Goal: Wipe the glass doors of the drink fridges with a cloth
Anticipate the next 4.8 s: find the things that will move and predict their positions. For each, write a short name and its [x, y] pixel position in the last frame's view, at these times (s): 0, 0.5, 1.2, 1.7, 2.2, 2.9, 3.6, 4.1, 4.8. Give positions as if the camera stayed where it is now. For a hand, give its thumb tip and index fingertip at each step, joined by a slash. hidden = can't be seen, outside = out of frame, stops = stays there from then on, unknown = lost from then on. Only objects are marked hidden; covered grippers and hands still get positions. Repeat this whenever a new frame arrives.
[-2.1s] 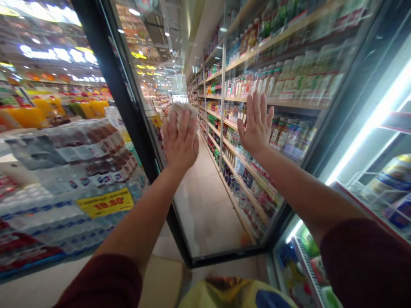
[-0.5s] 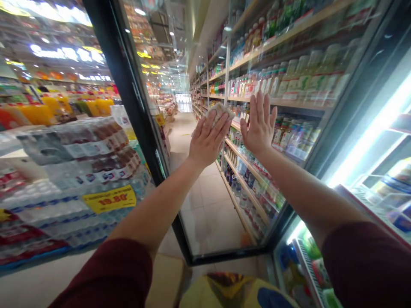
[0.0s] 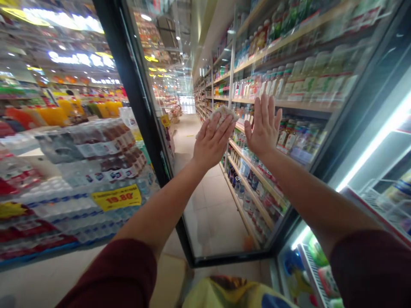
small beige cloth: [222, 118] [223, 119] [223, 119] [210, 98] [214, 107] [206, 96] [221, 104] [216, 112] [243, 74]
left hand: [226, 140]/[236, 122] [226, 141]/[236, 123] [227, 141]/[236, 124] [220, 126]/[225, 102] [213, 124]/[219, 102] [217, 122]/[219, 99] [225, 121]/[213, 93] [198, 121]/[187, 93] [203, 124]/[188, 97]
right hand: [247, 121]/[256, 99] [247, 121]/[256, 99] [247, 121]/[255, 98] [246, 121]/[255, 98] [246, 121]/[255, 98] [245, 121]/[254, 99] [225, 126]/[225, 98] [213, 131]/[206, 120] [230, 99]/[230, 74]

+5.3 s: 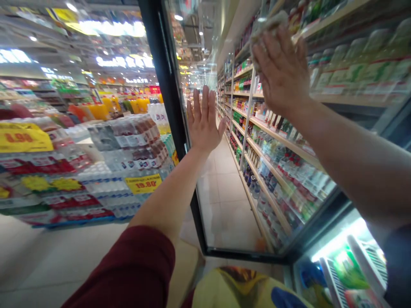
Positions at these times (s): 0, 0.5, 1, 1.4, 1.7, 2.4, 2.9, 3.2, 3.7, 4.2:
small beige cloth: [270, 37] [279, 11] [262, 33] [260, 51] [260, 44] [324, 15] [349, 16] [346, 13] [350, 5] [335, 19]
right hand: [261, 70]/[257, 40] [253, 52]/[253, 17] [256, 68]/[246, 41] [257, 85]/[243, 61] [255, 80]/[243, 54] [297, 39]/outside [319, 42]/outside [314, 53]/[328, 9] [313, 55]/[331, 8] [298, 71]/[310, 28]

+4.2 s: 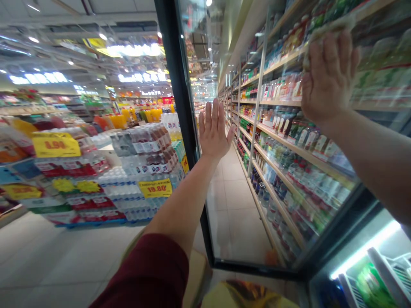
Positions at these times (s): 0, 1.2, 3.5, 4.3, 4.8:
small beige cloth: [329, 39] [389, 28] [397, 42] [257, 94] [306, 55]
right hand: [299, 83]/[308, 46] [354, 52]/[380, 12] [369, 31]/[376, 12] [265, 112]/[249, 96] [282, 95]/[279, 70]

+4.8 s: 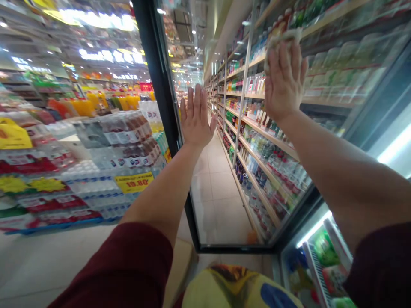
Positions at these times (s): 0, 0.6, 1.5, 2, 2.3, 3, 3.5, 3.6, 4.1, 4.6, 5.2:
small beige cloth: [284, 46] [280, 40] [279, 107] [324, 56] [286, 29] [227, 51] [243, 95] [286, 68] [287, 105] [334, 38] [226, 50]
right hand: [262, 85]/[260, 60] [260, 79]/[260, 53] [274, 123]/[267, 107] [298, 86]/[306, 58] [264, 66]/[266, 37] [229, 82]/[216, 60] [249, 115]/[234, 101] [266, 103]/[262, 78] [281, 121]/[279, 104] [308, 61]/[318, 35] [225, 80]/[214, 61]

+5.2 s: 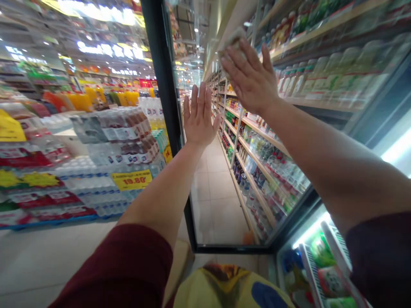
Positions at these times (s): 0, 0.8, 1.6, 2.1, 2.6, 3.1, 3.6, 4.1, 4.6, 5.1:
small beige cloth: [234, 48] [277, 56] [302, 107] [259, 101] [223, 125] [242, 131] [305, 112] [336, 119] [306, 108] [264, 92]
left hand: [221, 114]/[211, 89] [222, 114]/[211, 89] [214, 156]/[205, 138] [215, 155]/[204, 138] [213, 154]/[203, 138] [213, 152]/[202, 138] [212, 153]/[204, 138] stops
right hand: [231, 78]/[220, 58] [260, 87]/[259, 63] [284, 123]/[288, 104] [255, 122]/[247, 106] [232, 137]/[217, 128] [246, 145]/[235, 135] [286, 132]/[290, 116] [309, 134]/[322, 118] [292, 124]/[301, 103] [259, 112]/[254, 94]

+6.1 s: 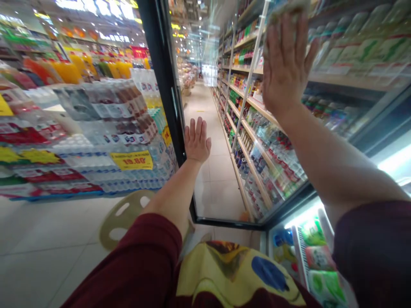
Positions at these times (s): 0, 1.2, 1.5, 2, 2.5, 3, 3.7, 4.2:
small beige cloth: [288, 21] outside [243, 58] [276, 81] [314, 86] [318, 93] [349, 106] outside
left hand: [211, 137]/[204, 121] [212, 118]/[201, 98] stops
right hand: [261, 72]/[260, 39] [271, 17]/outside [246, 84]/[233, 62] [268, 107]/[260, 89] [287, 113]/[290, 90] [292, 118]/[296, 98] [321, 123]/[333, 103] [403, 44]/outside

